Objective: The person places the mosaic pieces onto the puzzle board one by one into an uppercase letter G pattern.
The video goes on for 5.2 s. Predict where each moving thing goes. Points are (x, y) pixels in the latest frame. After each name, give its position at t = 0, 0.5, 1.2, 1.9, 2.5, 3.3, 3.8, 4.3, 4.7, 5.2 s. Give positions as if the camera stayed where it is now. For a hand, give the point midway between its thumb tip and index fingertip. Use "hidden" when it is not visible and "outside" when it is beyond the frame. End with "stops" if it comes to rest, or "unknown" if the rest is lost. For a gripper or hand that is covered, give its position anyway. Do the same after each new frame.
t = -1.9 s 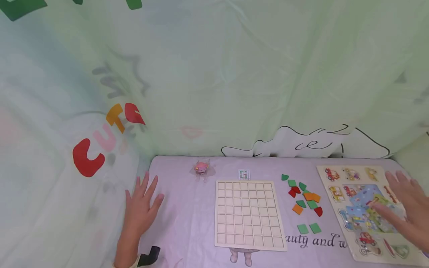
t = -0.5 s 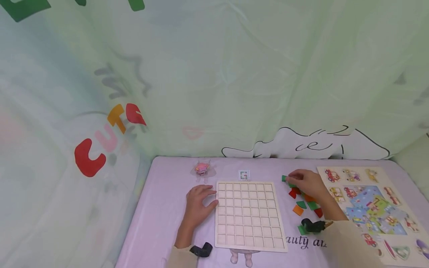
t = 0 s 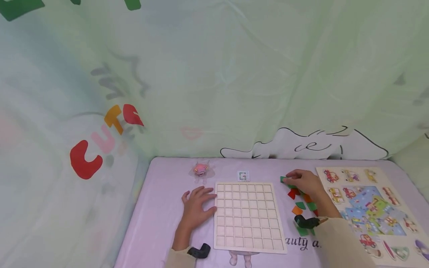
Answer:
green quarter-circle tile: (283, 179) (283, 179) (282, 178) (286, 177) (282, 178) (257, 188) (253, 193) stops
right hand: (295, 178) (295, 180) (296, 181) (299, 181) (292, 173) (266, 184) (262, 190) (260, 193) stops

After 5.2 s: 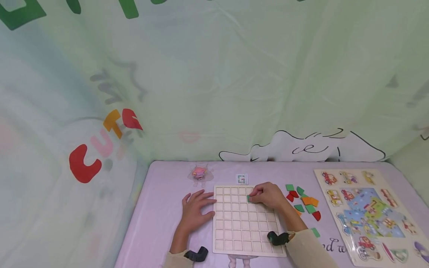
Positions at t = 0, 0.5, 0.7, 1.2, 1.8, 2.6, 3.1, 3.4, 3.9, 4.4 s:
orange square tile: (306, 200) (306, 200) (306, 200) (306, 200) (306, 200) (306, 200) (307, 200) (304, 198) (274, 193) (247, 196)
right hand: (260, 198) (260, 198) (260, 198) (267, 194) (309, 193) (313, 198) (314, 199) (311, 195) (284, 190) (258, 193)

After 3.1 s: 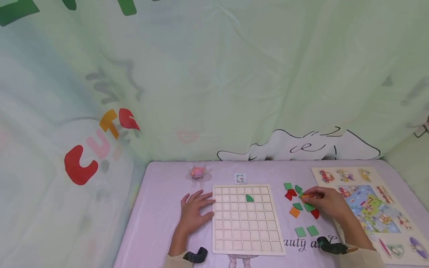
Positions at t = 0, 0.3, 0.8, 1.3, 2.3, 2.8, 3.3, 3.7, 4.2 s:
orange square tile: (305, 198) (303, 196) (273, 192) (246, 196) (242, 198) stops
right hand: (312, 197) (309, 193) (282, 189) (257, 192) (252, 195) (252, 195) (254, 194) (276, 185) (294, 183)

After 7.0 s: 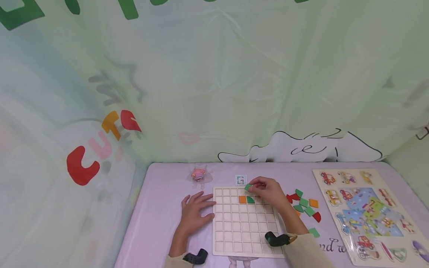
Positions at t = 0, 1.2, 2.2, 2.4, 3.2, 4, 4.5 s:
green square tile: (248, 187) (234, 199) stops
right hand: (259, 187) (245, 197) (246, 199) (246, 199) (269, 188) (310, 189) (310, 194)

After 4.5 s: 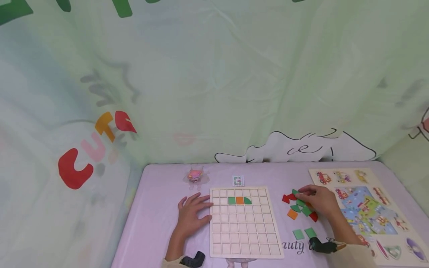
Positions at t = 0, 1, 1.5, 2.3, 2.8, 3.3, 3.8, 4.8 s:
green quarter-circle tile: (296, 193) (298, 192) (293, 190) (247, 196) (228, 200) (225, 201) stops
right hand: (307, 193) (308, 194) (301, 188) (257, 194) (239, 197) (236, 198) stops

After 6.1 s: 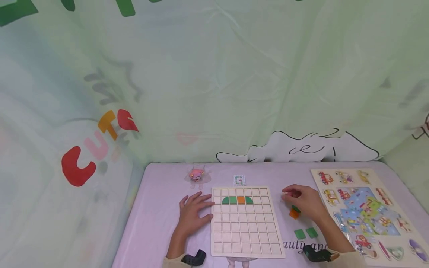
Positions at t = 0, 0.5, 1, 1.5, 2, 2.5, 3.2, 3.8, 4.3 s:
green square tile: (302, 203) (302, 203) (303, 203) (303, 200) (279, 193) (248, 194) (226, 206) stops
right hand: (292, 195) (313, 200) (312, 204) (310, 201) (287, 193) (258, 192) (238, 203) stops

